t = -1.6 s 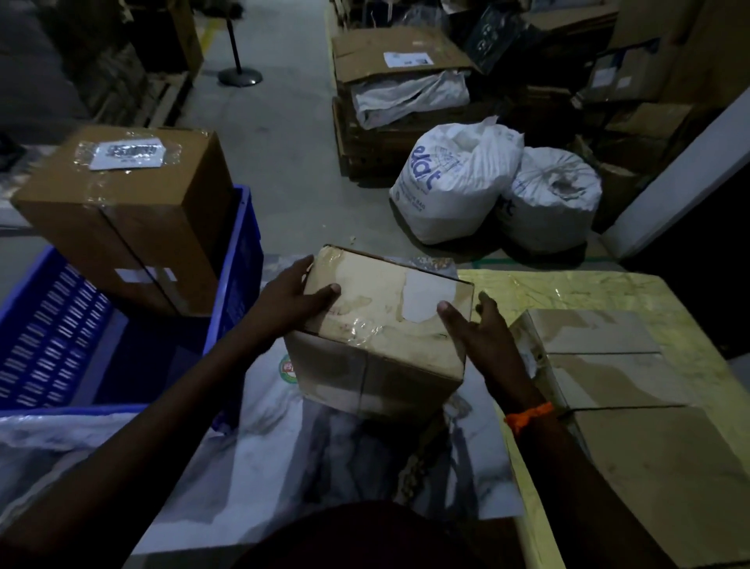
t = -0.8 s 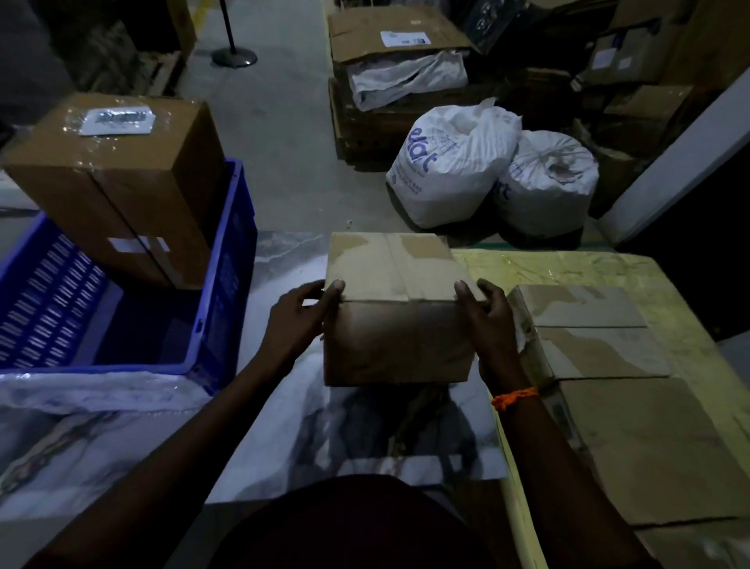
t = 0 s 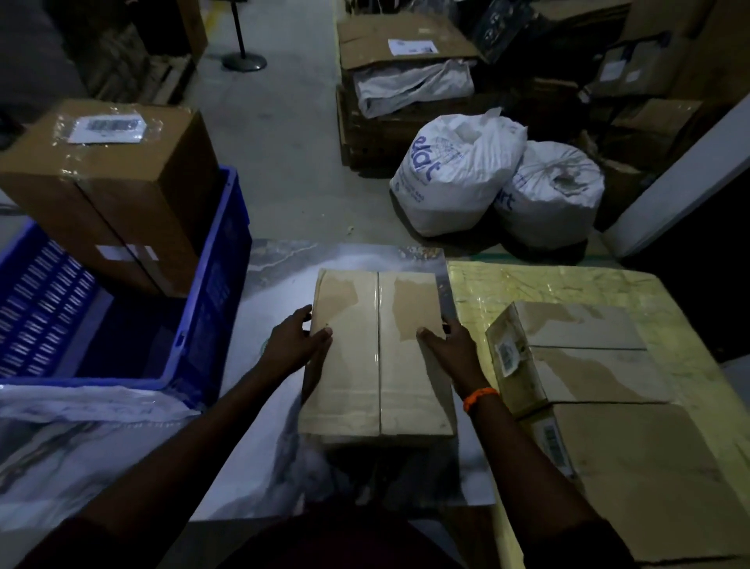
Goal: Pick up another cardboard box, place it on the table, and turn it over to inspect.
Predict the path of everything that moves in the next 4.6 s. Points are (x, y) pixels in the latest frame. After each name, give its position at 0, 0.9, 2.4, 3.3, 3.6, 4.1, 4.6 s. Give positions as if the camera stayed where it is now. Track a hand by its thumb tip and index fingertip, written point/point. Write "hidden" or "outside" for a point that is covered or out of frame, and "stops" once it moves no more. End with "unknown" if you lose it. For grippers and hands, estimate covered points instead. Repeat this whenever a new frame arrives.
cardboard box with clear tape: (379, 354) (393, 324) (397, 337) (398, 311) (382, 322) (356, 319) (303, 263)
left hand: (330, 327)/(316, 306) (311, 271)/(318, 285) (369, 386)/(382, 364) (363, 326)/(335, 272) (338, 343)/(305, 288) (309, 384)/(295, 344) (299, 332)/(288, 302)
right hand: (420, 333)/(431, 320) (493, 282)/(472, 292) (427, 386)/(427, 364) (446, 303)/(477, 286) (418, 346)/(481, 290) (386, 392)/(418, 346) (313, 323)/(344, 283)

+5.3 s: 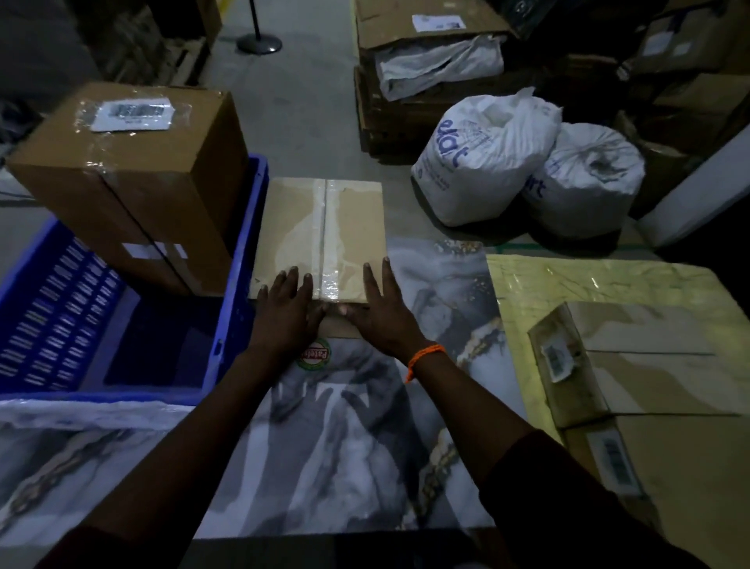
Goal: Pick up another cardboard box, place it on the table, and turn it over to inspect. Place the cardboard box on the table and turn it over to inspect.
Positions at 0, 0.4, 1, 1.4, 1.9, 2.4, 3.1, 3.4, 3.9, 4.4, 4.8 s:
cardboard box with clear tape: (321, 244) (328, 264) stops
cardboard box with brown tape and labels: outside outside outside hidden outside outside (559, 561) outside outside outside outside
left hand: (323, 306)/(306, 280) (541, 421)/(528, 389) outside outside (613, 564)/(565, 505) outside/(409, 536) (415, 451)/(383, 419) (457, 455)/(409, 400) (476, 451)/(446, 424) (467, 479)/(442, 454) (465, 448)/(443, 408)
right hand: (342, 304)/(369, 263) (544, 431)/(568, 400) outside outside outside (551, 554)/(561, 483) (512, 419)/(520, 395) (529, 408)/(547, 383) (649, 415)/(628, 395) (668, 461)/(630, 435) (669, 434)/(628, 397)

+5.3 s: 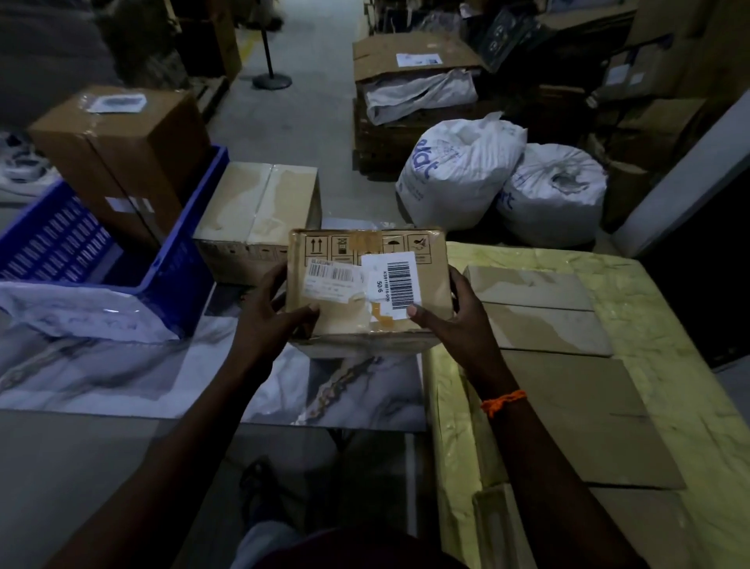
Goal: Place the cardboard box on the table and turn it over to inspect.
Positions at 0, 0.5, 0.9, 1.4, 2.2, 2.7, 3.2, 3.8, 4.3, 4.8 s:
cardboard box with brown tape and labels: (369, 291) (364, 334) (359, 356) (355, 365) (364, 360) (380, 305) (379, 322) (298, 315) (270, 322) (317, 348)
left hand: (316, 309)/(299, 262) (301, 338)/(279, 312) (282, 366)/(288, 363) (298, 410)/(286, 400) (326, 339)/(307, 311) (309, 323)/(302, 314) (323, 333)/(290, 308) (266, 324)/(257, 308) (183, 312)/(163, 300) (239, 361)/(222, 342)
right hand: (409, 307)/(434, 267) (409, 355)/(438, 314) (438, 363)/(428, 362) (413, 403)/(424, 393) (401, 335)/(425, 320) (438, 320)/(447, 310) (469, 344)/(451, 335) (362, 335)/(357, 311) (353, 343)/(372, 328) (403, 350)/(412, 337)

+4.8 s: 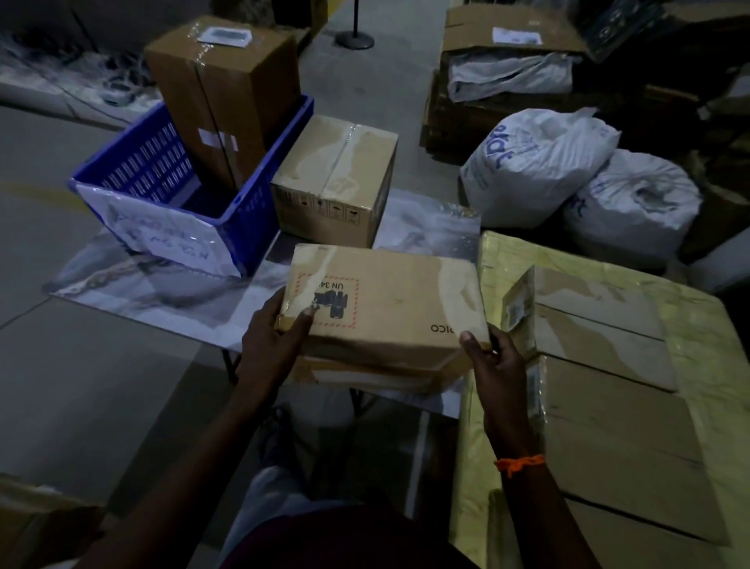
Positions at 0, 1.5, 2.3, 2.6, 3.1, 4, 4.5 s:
cardboard box with brown tape and labels: (382, 312) (419, 332) (431, 323) (434, 289) (425, 309) stops
left hand: (311, 307)/(294, 286) (334, 323)/(333, 320) (377, 245)/(368, 260) (350, 236)/(353, 263) (344, 292)/(329, 302) (412, 297)/(414, 278) (401, 290)/(389, 250)
right hand: (465, 334)/(475, 323) (494, 368)/(509, 371) (503, 294)/(520, 294) (529, 297)/(532, 301) (503, 334)/(515, 333) (432, 297)/(436, 278) (462, 301)/(478, 268)

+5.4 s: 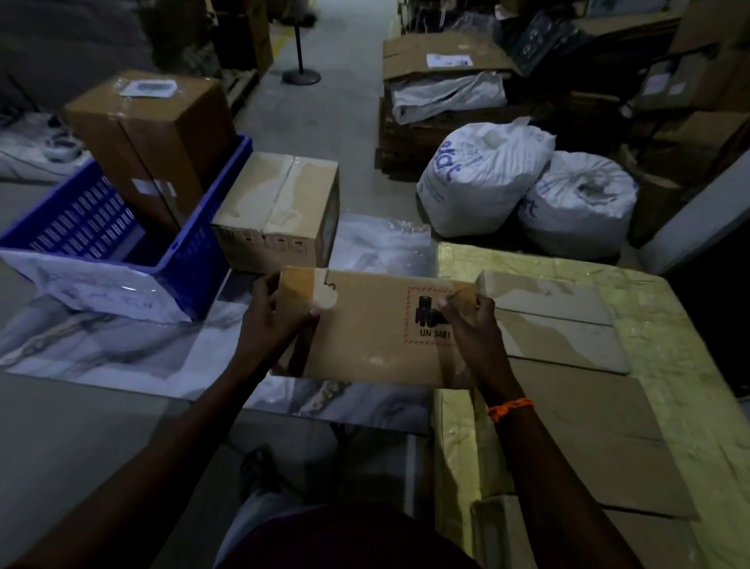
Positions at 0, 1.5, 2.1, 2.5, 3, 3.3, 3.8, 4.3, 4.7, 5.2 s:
cardboard box with brown tape and labels: (375, 328) (365, 349) (365, 349) (367, 350) (363, 292) (355, 311) stops
left hand: (317, 310)/(286, 274) (354, 347)/(352, 316) (340, 365)/(330, 325) (325, 320)/(306, 308) (298, 283)/(272, 277) (280, 308)/(266, 309) (337, 313)/(337, 290) (348, 313)/(352, 293) (327, 299)/(315, 265) (326, 289)/(283, 257)
right hand: (444, 302)/(465, 296) (362, 344)/(376, 313) (374, 363)/(399, 323) (409, 317)/(443, 318) (431, 286)/(453, 287) (427, 311)/(446, 315) (362, 313)/(376, 290) (361, 308)/(366, 288) (390, 296)/(414, 264) (404, 282)/(449, 268)

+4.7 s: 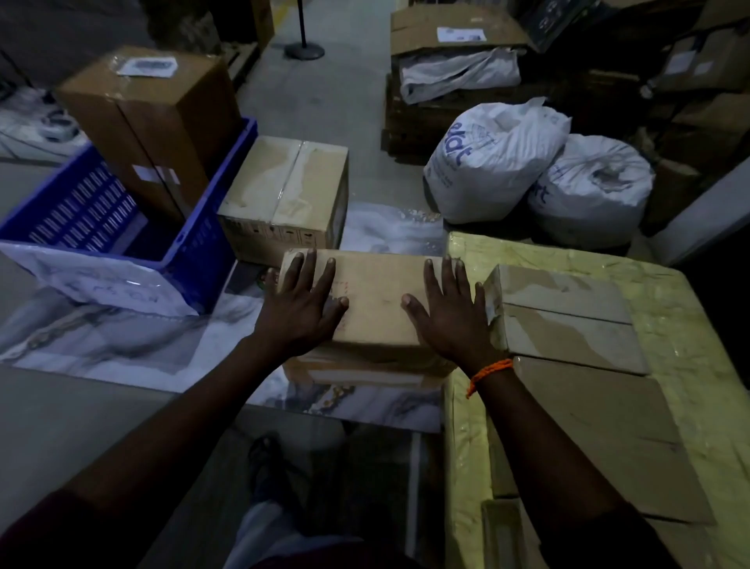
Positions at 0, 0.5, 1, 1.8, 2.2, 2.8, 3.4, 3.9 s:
cardboard box with brown tape and labels: (370, 313) (374, 314) (369, 334) (368, 354) (368, 350) (369, 350) (382, 352) (361, 308)
left hand: (342, 299)/(328, 261) (340, 288)/(294, 252) (293, 280)/(282, 273) (304, 378)/(275, 349) (353, 347)/(347, 317) (339, 360)/(327, 319) (353, 356)/(332, 321) (337, 355)/(313, 314)
right hand: (408, 296)/(432, 261) (421, 281)/(468, 265) (445, 291)/(469, 286) (425, 382)/(461, 358) (374, 339)/(393, 306) (389, 363)/(415, 324) (422, 347)/(454, 342) (392, 304)/(417, 243)

